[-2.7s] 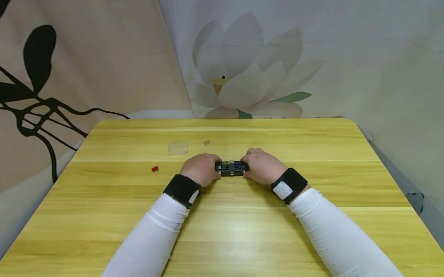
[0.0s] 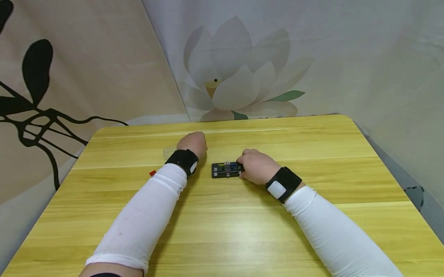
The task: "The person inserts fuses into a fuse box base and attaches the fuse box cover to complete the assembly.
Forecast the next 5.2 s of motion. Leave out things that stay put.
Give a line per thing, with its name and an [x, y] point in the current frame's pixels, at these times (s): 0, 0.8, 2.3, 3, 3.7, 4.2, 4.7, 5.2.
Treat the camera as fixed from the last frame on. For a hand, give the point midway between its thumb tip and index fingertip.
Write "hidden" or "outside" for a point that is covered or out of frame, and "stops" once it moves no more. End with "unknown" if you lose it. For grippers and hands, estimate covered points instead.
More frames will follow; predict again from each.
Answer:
left hand: [201, 147] [203, 149] [205, 159] [207, 161] [207, 164] stops

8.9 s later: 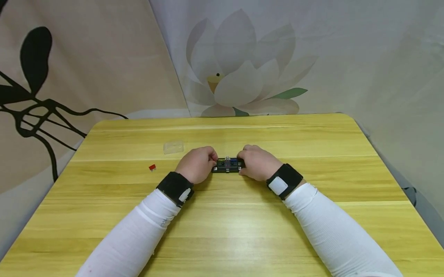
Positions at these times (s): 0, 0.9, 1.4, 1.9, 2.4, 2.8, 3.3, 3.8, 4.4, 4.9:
left hand: [213, 162] [213, 161] [213, 162] [214, 162] [217, 162] [220, 165] [221, 167] [222, 167] [221, 168] [215, 168]

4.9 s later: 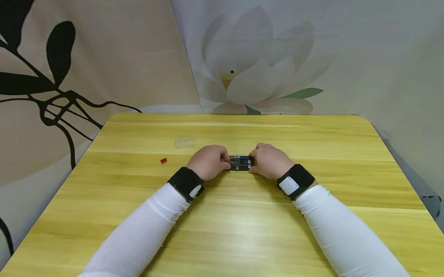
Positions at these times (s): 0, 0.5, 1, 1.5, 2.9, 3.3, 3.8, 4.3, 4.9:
small red blade fuse: [164, 160] hidden hidden hidden [202, 159] [208, 161] [214, 162] [216, 163] [218, 163]
left hand: [225, 164] [175, 153] [164, 160] [165, 161] [200, 161] [205, 162] [211, 162] [213, 163] [215, 163]

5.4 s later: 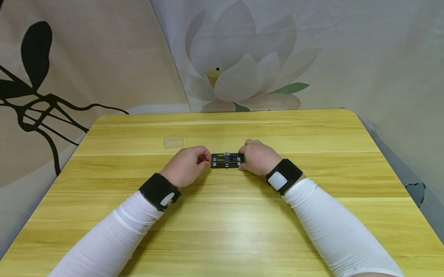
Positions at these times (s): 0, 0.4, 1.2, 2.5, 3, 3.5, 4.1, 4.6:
small red blade fuse: [209, 162] [212, 162] [216, 163] [221, 168] [222, 165] [225, 163] stops
left hand: [207, 162] [210, 162] [214, 164] [219, 170] [219, 166] [221, 163] stops

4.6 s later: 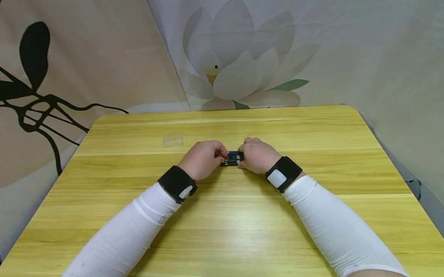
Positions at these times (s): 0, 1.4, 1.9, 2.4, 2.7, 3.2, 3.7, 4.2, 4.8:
small red blade fuse: [225, 158] [233, 156] stops
left hand: [222, 158] [229, 157] stops

